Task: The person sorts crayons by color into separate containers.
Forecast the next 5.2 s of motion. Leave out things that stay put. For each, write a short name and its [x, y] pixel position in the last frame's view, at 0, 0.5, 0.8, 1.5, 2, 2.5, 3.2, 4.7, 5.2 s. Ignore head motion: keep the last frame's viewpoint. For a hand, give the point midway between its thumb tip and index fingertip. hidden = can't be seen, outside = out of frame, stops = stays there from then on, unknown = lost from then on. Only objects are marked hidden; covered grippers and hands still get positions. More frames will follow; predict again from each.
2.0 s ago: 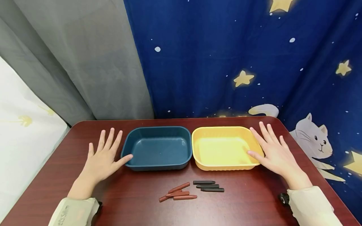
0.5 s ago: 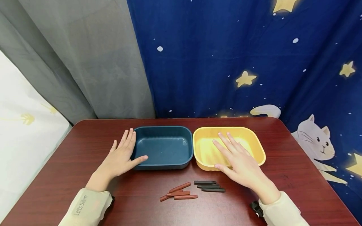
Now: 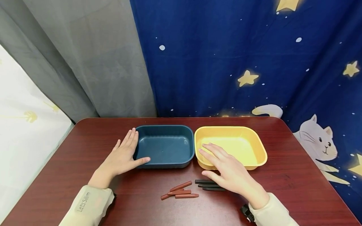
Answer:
red crayon: [180, 193] [180, 193] [180, 193] hidden hidden [178, 191] [177, 188] [164, 152] [166, 155]
right hand: [197, 162] [183, 172] [173, 183] [171, 196] [173, 198] [173, 196] [172, 191] [157, 155] [159, 158]

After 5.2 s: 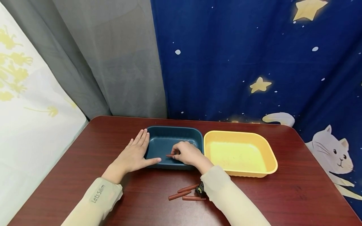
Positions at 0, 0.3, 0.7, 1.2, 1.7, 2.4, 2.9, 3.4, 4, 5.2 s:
red crayon: [188, 188] [188, 188] [188, 188] [188, 188] [188, 188] [188, 188] [188, 188] [188, 188] [188, 189] [184, 182]
right hand: [169, 158] [170, 158] [171, 157] [173, 152] [183, 155] [190, 174] [187, 187] [185, 189] [187, 191] [180, 185]

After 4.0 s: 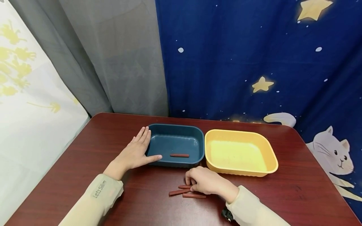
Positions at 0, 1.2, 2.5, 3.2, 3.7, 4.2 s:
red crayon: [189, 187] [185, 180] [179, 154] [174, 150] stops
right hand: [187, 189] [181, 182] [174, 156] [170, 152] stops

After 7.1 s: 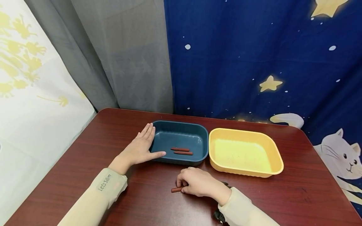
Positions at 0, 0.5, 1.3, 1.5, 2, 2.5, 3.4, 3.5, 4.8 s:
red crayon: [182, 189] [181, 190] [179, 183] [178, 180] [180, 169] [184, 158] [183, 145] [183, 145] [186, 144]
right hand: [178, 192] [177, 192] [174, 186] [173, 182] [175, 170] [179, 159] [177, 147] [176, 146] [180, 148]

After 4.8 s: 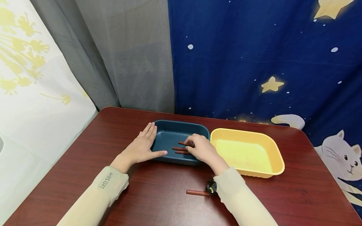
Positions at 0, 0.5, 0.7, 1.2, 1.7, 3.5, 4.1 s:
red crayon: [198, 193] [198, 193] [198, 193] [198, 193] [198, 193] [195, 188] [193, 177]
right hand: [181, 147] [189, 154] [191, 159] [194, 179] [192, 192] [192, 190] [188, 178]

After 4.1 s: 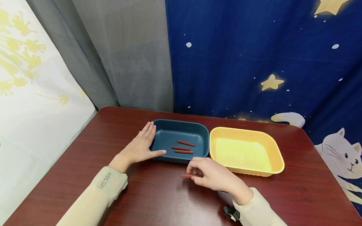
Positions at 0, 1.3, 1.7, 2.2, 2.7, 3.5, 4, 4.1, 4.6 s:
red crayon: [192, 176] [181, 146] [181, 142] [183, 144] [183, 147] stops
right hand: [187, 178] [175, 147] [175, 144] [178, 145] [179, 146] [178, 146] [192, 145] [197, 144] [231, 144]

